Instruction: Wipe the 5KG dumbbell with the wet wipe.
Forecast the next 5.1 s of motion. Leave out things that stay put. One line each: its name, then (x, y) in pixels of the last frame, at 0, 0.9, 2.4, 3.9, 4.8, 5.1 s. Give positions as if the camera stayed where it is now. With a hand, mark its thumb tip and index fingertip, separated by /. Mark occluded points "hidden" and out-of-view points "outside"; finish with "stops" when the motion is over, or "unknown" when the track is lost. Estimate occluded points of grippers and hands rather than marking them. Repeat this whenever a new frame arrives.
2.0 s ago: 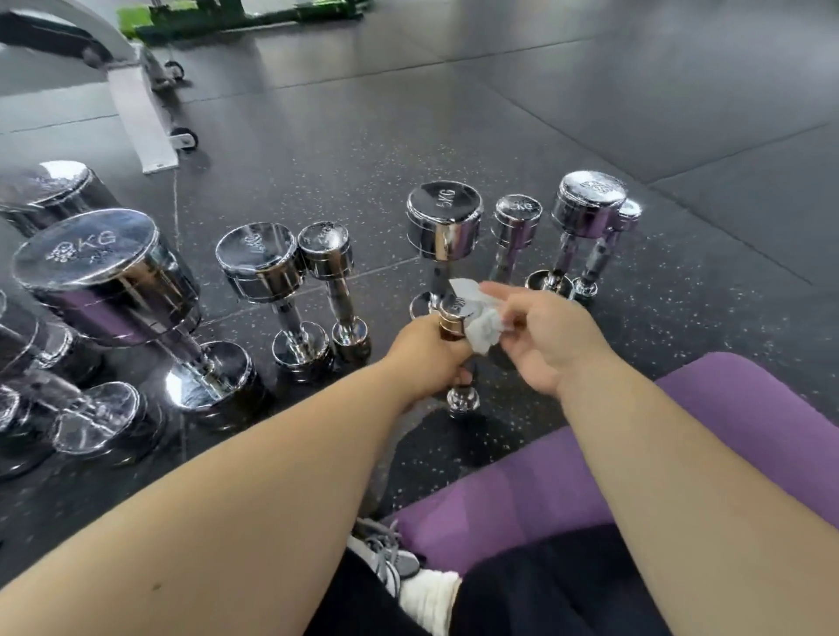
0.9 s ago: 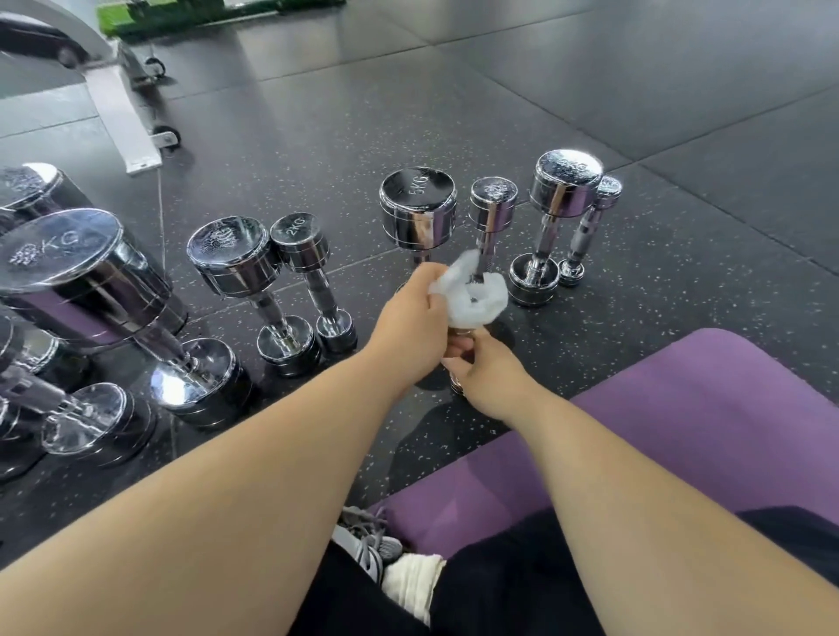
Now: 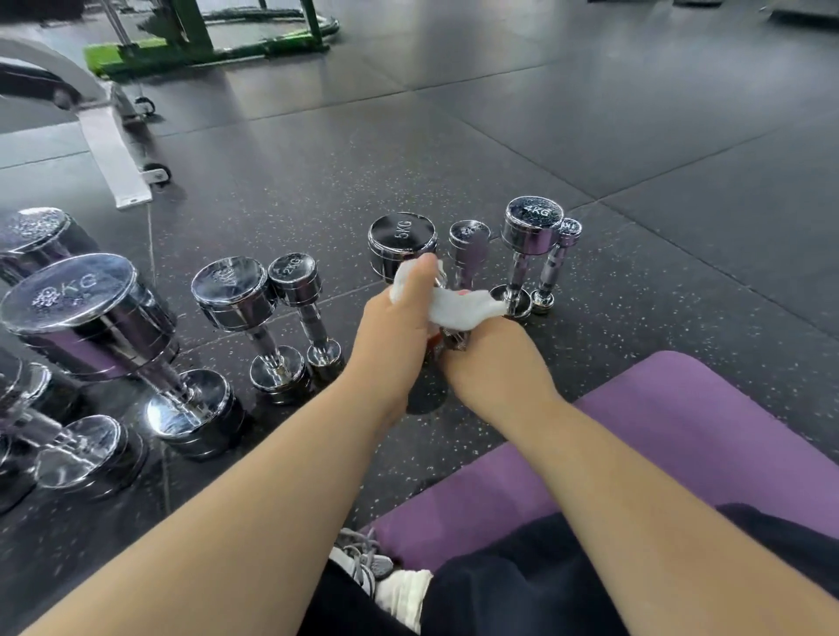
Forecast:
white wet wipe: (452, 304) (437, 346) (412, 349) (378, 281) (409, 278) (447, 309)
chrome 1KG dumbbell: (455, 341) (489, 359) (439, 341) (404, 322) (392, 300) (412, 292)
left hand: (437, 254)/(461, 285) (428, 283)/(416, 341) (434, 302)/(414, 317) (349, 215)/(362, 231) (418, 220)/(417, 233) (461, 260)/(425, 274)
right hand: (452, 347)/(432, 340) (450, 341)/(455, 340) (425, 348)/(433, 351) (418, 355)/(442, 367) (384, 378)/(411, 362) (403, 389)/(410, 336)

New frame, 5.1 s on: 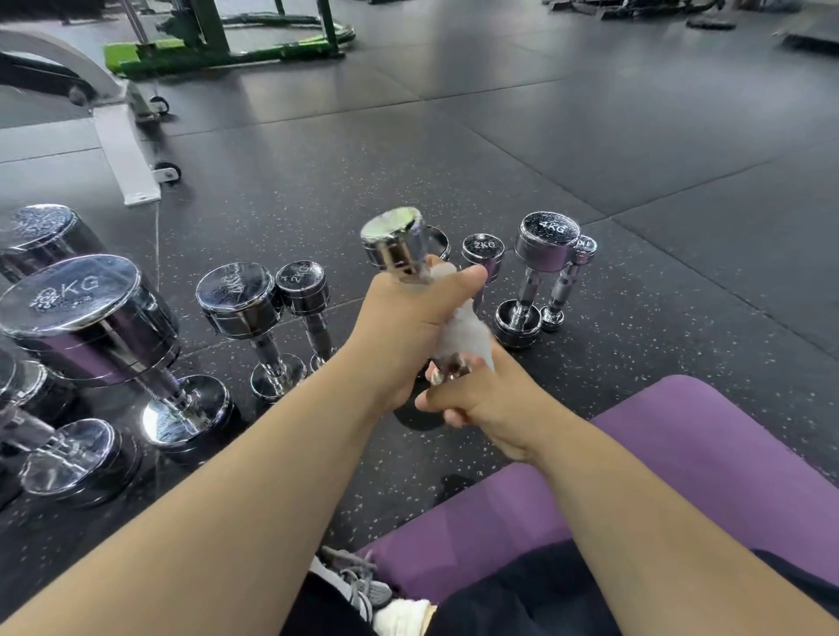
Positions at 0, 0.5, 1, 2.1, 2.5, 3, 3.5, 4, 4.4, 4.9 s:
white wet wipe: (463, 328) (464, 411) (446, 407) (459, 404) (462, 314) (414, 256) (373, 264) (405, 293) (388, 288) (391, 299)
chrome 1KG dumbbell: (426, 308) (448, 364) (457, 343) (480, 347) (519, 307) (453, 362) (458, 330) (453, 327) (421, 351) (412, 362)
left hand: (479, 278)/(442, 292) (484, 349)/(485, 365) (480, 358)/(450, 369) (490, 417)/(469, 406) (463, 279)/(476, 297) (402, 249)/(408, 258) (371, 271)/(376, 245) (394, 246)/(408, 296) (433, 251)/(419, 224) (401, 256)/(393, 278)
right hand: (412, 409)/(420, 352) (457, 288)/(486, 319) (481, 279)/(495, 305) (521, 256)/(531, 286) (588, 256)/(594, 292) (441, 438)/(465, 430) (458, 357)/(500, 373) (464, 346)/(503, 365) (403, 415)/(434, 438) (402, 410)/(437, 425)

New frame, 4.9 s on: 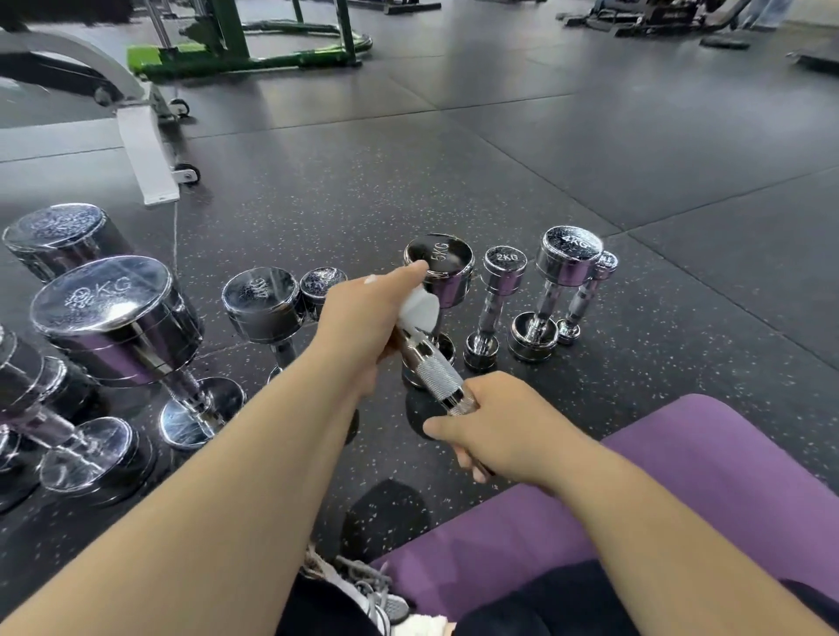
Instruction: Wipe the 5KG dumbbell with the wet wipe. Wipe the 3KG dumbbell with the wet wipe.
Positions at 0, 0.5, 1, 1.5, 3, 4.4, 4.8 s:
white wet wipe: (418, 309) (427, 314) (471, 252) (450, 352) (398, 277) (458, 357) (470, 372)
chrome 1KG dumbbell: (438, 374) (462, 388) (457, 352) (455, 394) (385, 358) (392, 341) (392, 341)
chrome 2KG dumbbell: (323, 292) (323, 292) (323, 292) (323, 292) hidden (428, 448) (451, 431)
left hand: (429, 267)/(421, 289) (438, 266)/(456, 316) (446, 216)/(477, 247) (463, 333)/(442, 346) (365, 285)/(376, 273) (475, 364)/(449, 369) (457, 354)/(448, 365)
right hand: (426, 422)/(463, 439) (439, 424)/(486, 428) (401, 398)/(434, 432) (436, 431)/(474, 442) (380, 383)/(386, 358) (454, 427)/(432, 386) (413, 432)/(416, 437)

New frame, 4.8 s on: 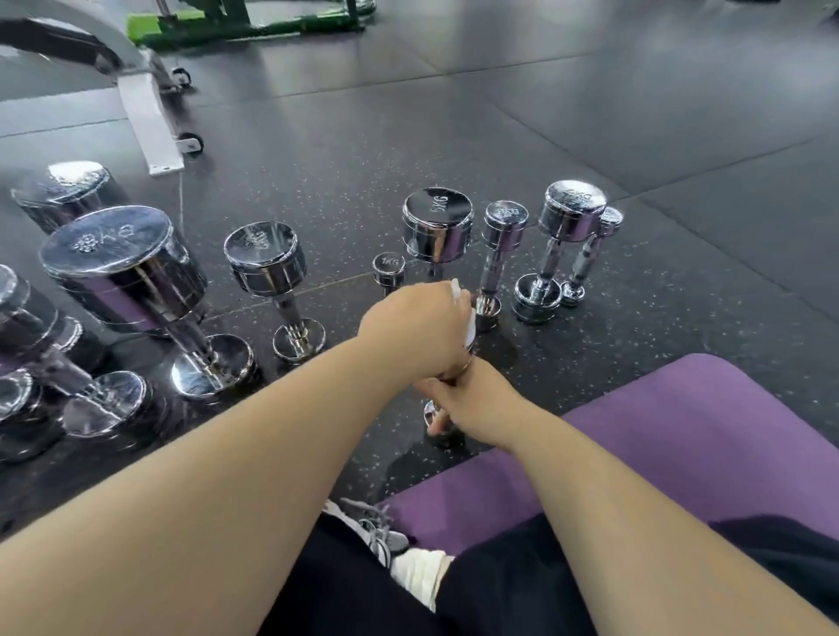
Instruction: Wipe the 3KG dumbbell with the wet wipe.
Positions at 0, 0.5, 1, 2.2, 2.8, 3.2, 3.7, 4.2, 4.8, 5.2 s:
white wet wipe: (465, 319) (494, 325) (482, 311) (429, 294) (537, 266) (484, 266) (473, 276) (486, 252) (509, 277) (499, 254)
chrome 2KG dumbbell: (446, 374) (440, 385) (444, 385) (476, 328) stops
left hand: (452, 301)/(444, 312) (472, 305)/(455, 300) (461, 289)/(448, 296) (443, 288)/(460, 309) (494, 315)/(471, 258) (508, 319)/(500, 283) (490, 317)/(490, 281) (497, 318)/(497, 288) (485, 297)/(486, 254) (491, 236)/(476, 226)
right hand: (411, 380)/(414, 385) (436, 384)/(430, 394) (430, 383)/(431, 398) (492, 346)/(488, 297) (530, 270)/(537, 260) (506, 273)/(489, 273) (482, 277)/(468, 271) (495, 264)/(475, 254) (515, 248)/(522, 243) (521, 245)/(538, 194)

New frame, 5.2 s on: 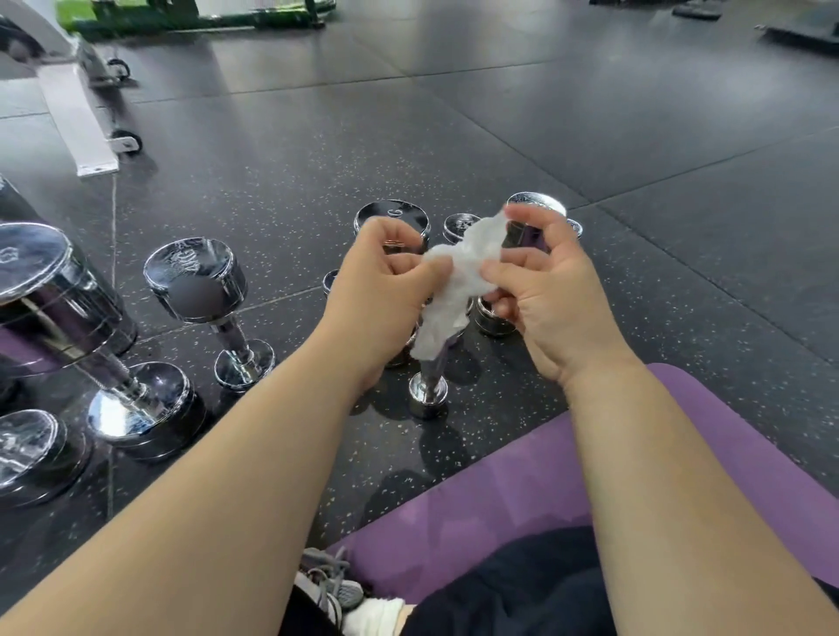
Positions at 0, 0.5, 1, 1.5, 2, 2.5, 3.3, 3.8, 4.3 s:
white wet wipe: (458, 278) (451, 290) (439, 295) (452, 322) (414, 305) (453, 288) (437, 314) (395, 388) (467, 298)
chrome 2KG dumbbell: (433, 359) (431, 355) (434, 354) (431, 349) (439, 355) (436, 351) (416, 363) (423, 345) (427, 353)
left hand: (447, 259)/(431, 248) (448, 346)/(444, 293) (454, 341)/(450, 312) (438, 339)/(444, 319) (451, 344)/(438, 316) (458, 354)/(438, 279) (442, 323)/(413, 288) (456, 324)/(416, 283) (444, 289)/(445, 265)
right hand: (480, 267)/(497, 214) (463, 291)/(445, 291) (460, 305)/(429, 282) (456, 309)/(445, 335) (413, 266)/(420, 311) (461, 279)/(446, 311) (441, 334)/(418, 326) (409, 363)/(404, 390) (466, 307)/(454, 287)

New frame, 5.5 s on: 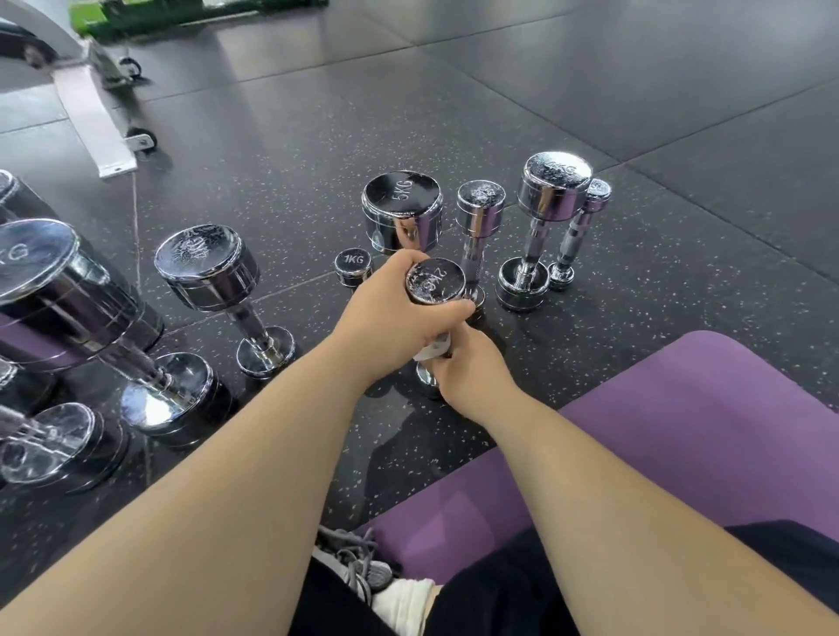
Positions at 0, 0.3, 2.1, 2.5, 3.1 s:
white wet wipe: (433, 349) (473, 337) (484, 389) (481, 394) (395, 412)
chrome 2KG dumbbell: (434, 327) (458, 328) (472, 383) (460, 381) (421, 394)
left hand: (477, 298)/(440, 261) (444, 300)/(427, 312) (482, 390)/(472, 379) (467, 398)/(467, 382) (404, 424)/(383, 409)
right hand: (424, 350)/(422, 333) (478, 340)/(477, 348) (495, 361)/(510, 362) (497, 352)/(509, 359) (472, 353)/(485, 361)

